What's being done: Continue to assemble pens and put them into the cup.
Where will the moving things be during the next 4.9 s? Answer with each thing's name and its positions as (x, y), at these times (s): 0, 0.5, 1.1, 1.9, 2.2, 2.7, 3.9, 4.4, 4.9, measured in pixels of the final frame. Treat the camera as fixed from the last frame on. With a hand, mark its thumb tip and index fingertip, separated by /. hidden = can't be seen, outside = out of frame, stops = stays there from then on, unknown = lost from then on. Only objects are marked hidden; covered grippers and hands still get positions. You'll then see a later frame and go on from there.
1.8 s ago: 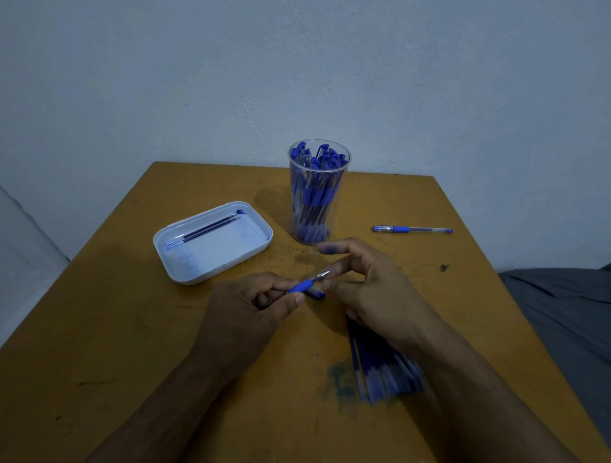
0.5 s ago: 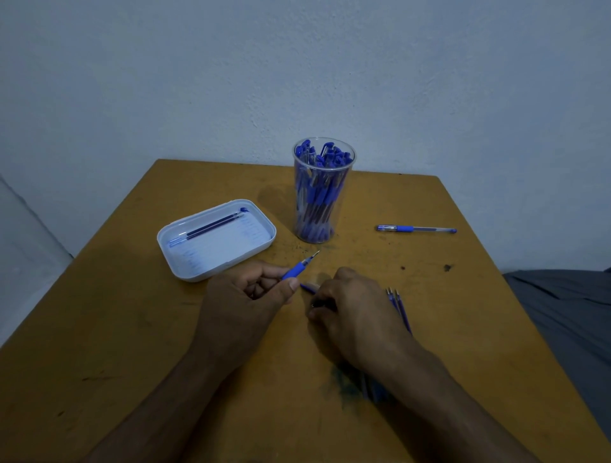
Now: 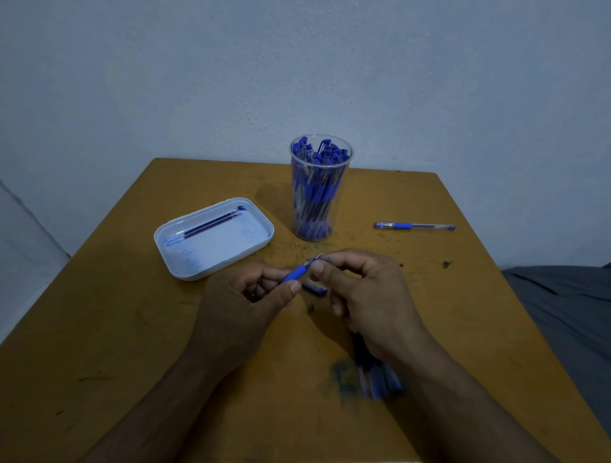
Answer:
clear pen barrel with blue grip: (284, 281) (286, 282) (288, 283) (290, 285) (290, 284) (290, 285) (72, 210) (95, 205) (222, 246)
blue ink refill: (313, 260) (331, 252) (400, 301) (402, 322) (403, 325) (401, 325) hidden hidden hidden
blue ink refill: (205, 227) (205, 227) (205, 227) (205, 227) (205, 227) (205, 227) (205, 227) (203, 223) (309, 251)
left hand: (295, 285)/(297, 274) (296, 285)/(298, 276) (297, 286)/(299, 278) (302, 288)/(301, 280) (300, 288)/(301, 281) (300, 287)/(300, 279) (73, 205)/(77, 209) (96, 202)/(98, 202) (227, 247)/(228, 241)
right hand: (318, 260)/(311, 264) (344, 243)/(341, 238) (390, 282)/(387, 283) (390, 297)/(386, 293) (389, 297)/(385, 294) (386, 295)/(384, 291) (200, 225)/(192, 225) (194, 223)/(186, 216) (271, 257)/(263, 252)

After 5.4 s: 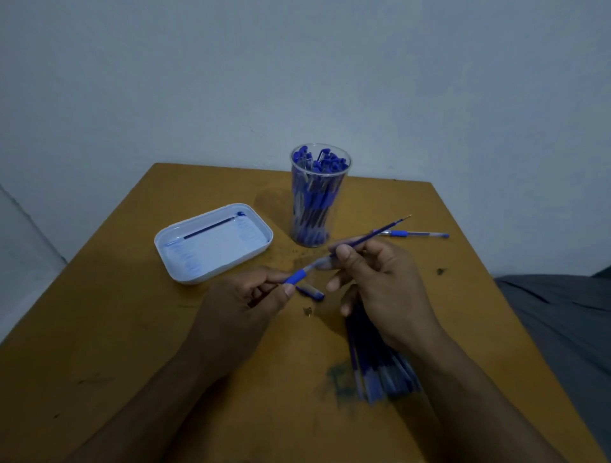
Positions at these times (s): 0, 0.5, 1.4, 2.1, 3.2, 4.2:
clear pen barrel with blue grip: (286, 284) (289, 286) (288, 283) (291, 290) (292, 295) (271, 272)
small metal pen tip cone: (308, 311) (308, 311) (308, 311) (334, 266) (320, 285) (299, 246)
blue ink refill: (358, 242) (361, 244) (310, 268) (318, 273) hidden hidden
left hand: (291, 286)/(300, 279) (294, 291)/(302, 275) (291, 287)/(299, 271) (295, 293)/(301, 276) (298, 300)/(304, 279) (277, 277)/(279, 262)
right hand: (343, 247)/(334, 250) (346, 248)/(337, 252) (315, 280)/(317, 270) (337, 267)/(333, 264) (320, 277)/(320, 282) (309, 279)/(318, 255)

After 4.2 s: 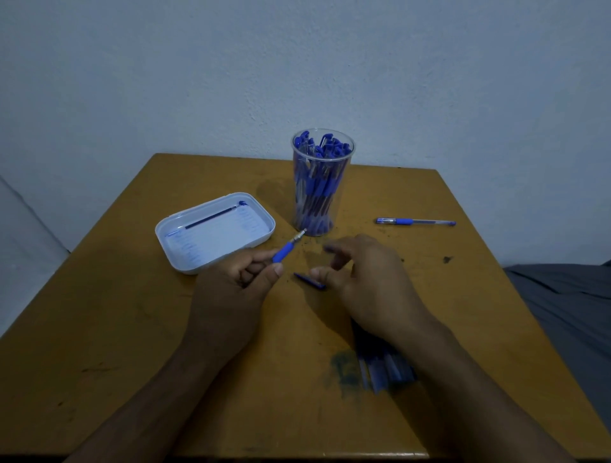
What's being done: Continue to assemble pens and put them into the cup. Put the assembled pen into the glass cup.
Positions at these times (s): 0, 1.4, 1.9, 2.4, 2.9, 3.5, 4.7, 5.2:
clear pen barrel with blue grip: (273, 261) (293, 275) (293, 276) (346, 216) (347, 77) hidden hidden hidden
clear pen barrel with blue grip: (416, 221) (416, 221) (416, 221) (416, 221) (416, 221) (416, 221) (425, 224) (416, 252)
pen cap with blue clip: (311, 282) (331, 254) (328, 259) (395, 184) outside (322, 99) hidden hidden
pen cap with blue clip: (386, 221) (386, 221) (386, 221) (386, 221) (386, 221) hidden (381, 218) (360, 207)
small metal pen tip cone: (301, 234) (322, 258) hidden hidden hidden hidden hidden hidden
left hand: (279, 265)/(281, 250) (293, 277)/(300, 254) (292, 278)/(301, 258) (302, 269)/(298, 234) (314, 271)/(309, 245) (313, 271)/(308, 245) (313, 268)/(309, 242) (300, 265)/(303, 256)
right hand: (311, 268)/(321, 244) (336, 254)/(339, 247) (317, 260)/(334, 247) (368, 193)/(382, 182) (365, 46)/(373, 7) (317, 109)/(315, 107) (385, 224)/(381, 211) (351, 206)/(354, 219)

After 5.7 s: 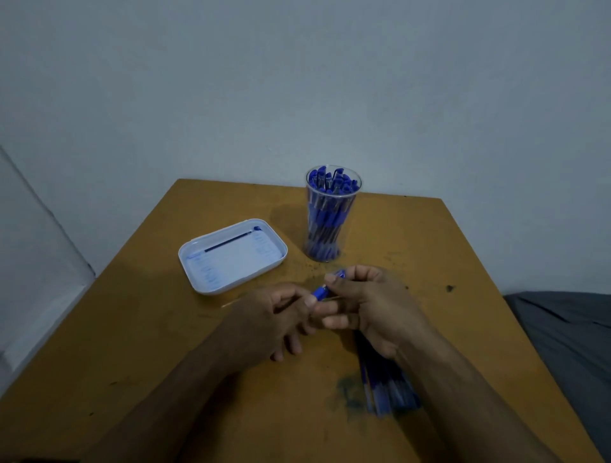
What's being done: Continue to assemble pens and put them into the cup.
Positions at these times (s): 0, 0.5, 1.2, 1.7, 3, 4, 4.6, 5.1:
clear pen barrel with blue grip: (311, 300) (307, 304) (289, 287) (293, 300) (304, 309) (297, 301) (293, 296) (295, 306)
pen cap with blue clip: (335, 279) (331, 289) (333, 292) (320, 303) stops
small metal pen tip cone: hidden hidden (300, 265) (317, 281) (331, 294) (346, 272) (314, 324) (319, 323)
left hand: (314, 295)/(320, 307) (314, 301)/(316, 322) (286, 275)/(305, 297) (300, 298)/(303, 294) (307, 307)/(310, 306) (300, 297)/(304, 296) (297, 293)/(299, 293) (296, 306)/(306, 293)
right hand: (324, 279)/(326, 282) (324, 292)/(324, 291) (335, 282)/(328, 281) (324, 299)/(326, 299) (328, 301)/(318, 283) (344, 271)/(344, 275) (311, 313)/(316, 312) (323, 284)/(315, 283)

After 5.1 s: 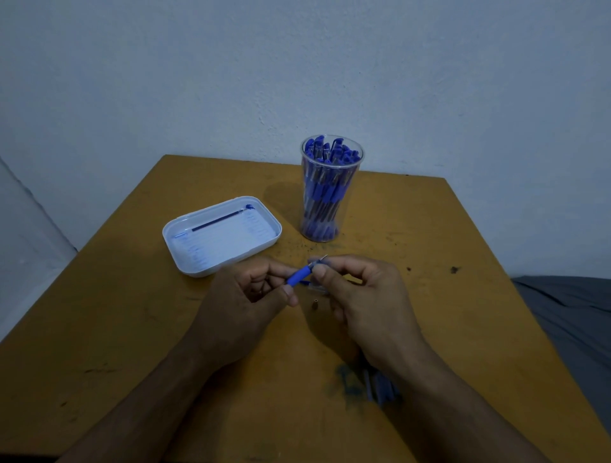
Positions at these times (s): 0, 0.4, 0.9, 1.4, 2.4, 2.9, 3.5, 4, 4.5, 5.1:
clear pen barrel with blue grip: (287, 284) (289, 285) (289, 282) (290, 284) (291, 285) (290, 286) (228, 240) (86, 217) (107, 213) (270, 259)
blue ink refill: (318, 262) (327, 258) (346, 312) hidden hidden hidden hidden hidden hidden hidden
blue ink refill: (212, 222) (212, 222) (212, 222) (212, 222) (212, 222) (212, 222) (212, 222) (190, 224) (186, 213) (324, 250)
left hand: (290, 287)/(301, 273) (290, 287)/(303, 275) (289, 285)/(301, 274) (288, 287)/(301, 276) (291, 287)/(303, 277) (290, 287)/(303, 277) (226, 244)/(236, 234) (87, 220)/(88, 209) (106, 211)/(107, 200) (273, 262)/(281, 247)
right hand: (320, 262)/(310, 262) (333, 259)/(328, 252) (339, 284)/(339, 282) (335, 325)/(321, 297) (338, 318)/(332, 309) (337, 321)/(333, 311) (297, 286)/(299, 280) (208, 218)/(200, 217) (202, 213)/(201, 209) (306, 252)/(300, 242)

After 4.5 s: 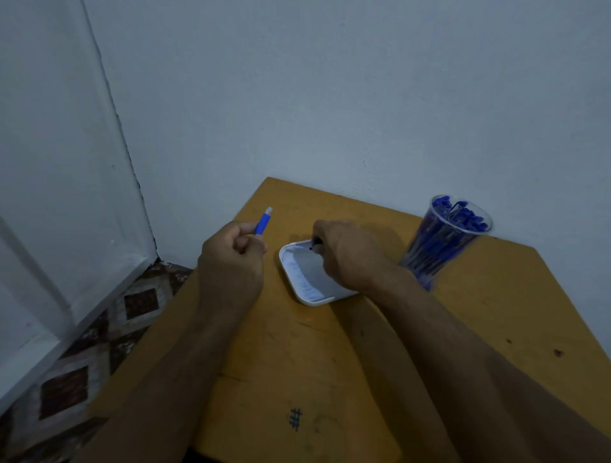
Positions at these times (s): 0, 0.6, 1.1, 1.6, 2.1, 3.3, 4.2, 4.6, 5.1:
clear pen barrel with blue grip: (258, 234) (396, 307) (419, 337) (421, 338) (422, 340) (420, 335) (419, 340) stops
small metal pen tip cone: (429, 361) (429, 361) (429, 361) (429, 361) (429, 361) (454, 335) (471, 334) (468, 336) (464, 336)
blue ink refill: (314, 244) (466, 315) (537, 309) (537, 317) (534, 317) (470, 326) hidden hidden hidden
left hand: (257, 232)/(261, 223) (396, 310)/(411, 299) (416, 342)/(436, 329) (417, 340)/(443, 328) (419, 345)/(442, 329) (414, 339)/(438, 325) (417, 345)/(435, 326) stops
right hand: (319, 244)/(316, 240) (428, 308)/(423, 296) (497, 306)/(489, 311) (492, 313)/(484, 315) (494, 313)/(482, 313) (454, 335)/(448, 333) (478, 316)/(473, 354) (474, 317)/(467, 353) (463, 326)/(457, 328)

